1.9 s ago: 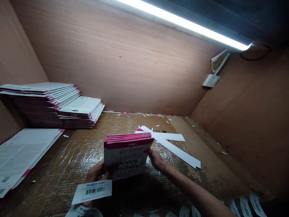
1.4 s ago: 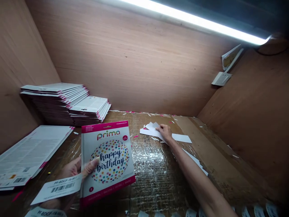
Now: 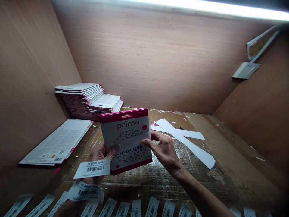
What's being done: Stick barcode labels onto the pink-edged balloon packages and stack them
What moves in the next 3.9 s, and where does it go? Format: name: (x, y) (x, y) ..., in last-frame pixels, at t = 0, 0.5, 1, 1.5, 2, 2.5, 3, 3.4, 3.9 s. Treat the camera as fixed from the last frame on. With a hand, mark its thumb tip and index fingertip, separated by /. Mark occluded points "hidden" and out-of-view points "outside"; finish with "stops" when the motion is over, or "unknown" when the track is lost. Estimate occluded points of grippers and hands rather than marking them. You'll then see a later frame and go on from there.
bundle of pink-edged balloon packages: (127, 142) (134, 144) (137, 143) (161, 137) (158, 141) (147, 148) (150, 145) (155, 144) (151, 148)
white paper strip: (130, 142) (136, 145) (139, 142) (156, 140) (158, 141) (142, 146) (145, 142) (149, 142) (143, 151)
barcode label: (93, 169) (99, 170) (104, 169) (113, 169) (105, 182) (100, 162) (105, 163) (105, 162) (111, 160)
barcode label: (86, 192) (93, 194) (99, 192) (109, 192) (103, 188) (98, 185) (101, 183) (101, 184) (101, 180)
left hand: (121, 143)/(119, 140) (128, 143)/(124, 136) (131, 144)/(127, 136) (139, 142)/(142, 140) (133, 140)/(142, 143) (130, 139)/(130, 143) (131, 143)/(131, 145) (136, 143)/(139, 138) (139, 142)/(142, 146)
right hand: (143, 140)/(144, 138) (150, 142)/(147, 146) (153, 142)/(150, 147) (166, 146)/(164, 142) (173, 146)/(162, 140) (155, 150)/(150, 148) (157, 146)/(152, 144) (162, 147)/(157, 145) (158, 152)/(153, 148)

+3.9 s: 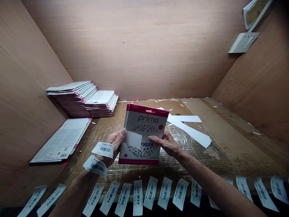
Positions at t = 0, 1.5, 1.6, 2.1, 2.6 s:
bundle of pink-edged balloon packages: (143, 135) (149, 140) (139, 129) (131, 123) (131, 132)
white paper strip: (135, 139) hidden (140, 130) (133, 127) (131, 133)
barcode label: (103, 149) (109, 170) (111, 157) (108, 161) (134, 133)
barcode label: (95, 166) hidden (107, 172) (116, 165) (104, 172)
left hand: (129, 131)/(135, 134) (135, 147)/(135, 147) (134, 139)/(131, 142) (131, 129)/(128, 129) (129, 131)/(127, 130)
right hand: (150, 138)/(146, 135) (150, 146)/(147, 140) (154, 137)/(152, 129) (125, 155)/(124, 158) (141, 133)/(144, 136)

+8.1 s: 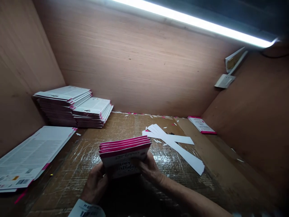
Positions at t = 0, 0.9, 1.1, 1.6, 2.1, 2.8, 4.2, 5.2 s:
bundle of pink-edged balloon packages: (125, 157) (117, 161) (120, 164) (114, 167) (121, 160) (142, 164) (135, 168) (126, 151)
white paper strip: hidden (139, 133) (123, 155) (113, 162) (123, 162) (139, 163) (131, 167) (128, 150)
barcode label: (87, 210) (58, 212) outside outside outside outside outside (89, 212)
left hand: (119, 167)/(118, 163) (113, 160)/(110, 161) (114, 163)/(113, 162) (110, 166)/(108, 164) (117, 165)/(114, 157) (115, 164)/(121, 166) (126, 162)/(127, 157) (121, 151)/(119, 154)
right hand: (132, 160)/(131, 151) (147, 132)/(147, 136) (130, 152)/(136, 157) (121, 157)/(126, 155) (139, 155)/(137, 152) (153, 161)/(145, 152) (142, 166)/(138, 163) (112, 211)/(115, 192)

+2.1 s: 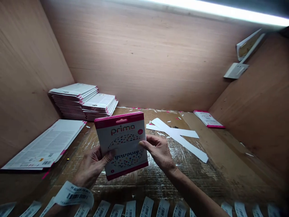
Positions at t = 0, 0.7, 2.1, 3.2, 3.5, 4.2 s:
bundle of pink-edged balloon packages: (123, 145) (141, 150) (141, 153) (125, 141) (131, 146) (136, 152)
white paper strip: (126, 148) (139, 148) (133, 153) (130, 139) (134, 146) (130, 149)
barcode label: (75, 195) (74, 194) (81, 188) (97, 183) (109, 185) (135, 149)
left hand: (120, 149)/(118, 144) (118, 147)/(124, 151) (128, 148)/(130, 145) (124, 139)/(122, 142) (127, 143)/(126, 148) (129, 147)/(129, 148)
right hand: (140, 142)/(138, 140) (152, 147)/(146, 140) (143, 152)/(140, 150) (116, 184)/(118, 171) (125, 180)/(128, 185) (140, 148)/(147, 154)

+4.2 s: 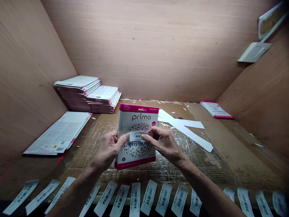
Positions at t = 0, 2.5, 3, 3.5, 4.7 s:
bundle of pink-edged balloon packages: (137, 136) hidden hidden (216, 106) (216, 106)
bundle of pink-edged balloon packages: hidden (68, 85) (60, 80) (80, 127) (128, 135)
right hand: (143, 136)/(150, 141) (78, 94)/(82, 84) (80, 82)/(80, 83) (97, 111)/(101, 117) (150, 125)/(141, 126)

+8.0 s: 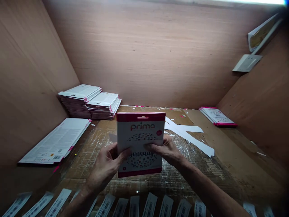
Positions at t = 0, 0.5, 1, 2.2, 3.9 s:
bundle of pink-edged balloon packages: (140, 144) (138, 148) (139, 143) (131, 148) (43, 156)
white paper strip: (139, 146) (134, 147) (137, 143) (127, 147) (13, 167)
barcode label: (17, 204) (17, 204) (17, 204) (17, 204) (38, 186)
left hand: (131, 152)/(131, 146) (120, 140)/(123, 142) (122, 134)/(127, 134) (124, 142)/(128, 145) (32, 158)/(38, 159)
right hand: (146, 147)/(144, 142) (144, 151)/(141, 145) (144, 146)/(142, 143) (136, 150)/(133, 143) (49, 175)/(64, 174)

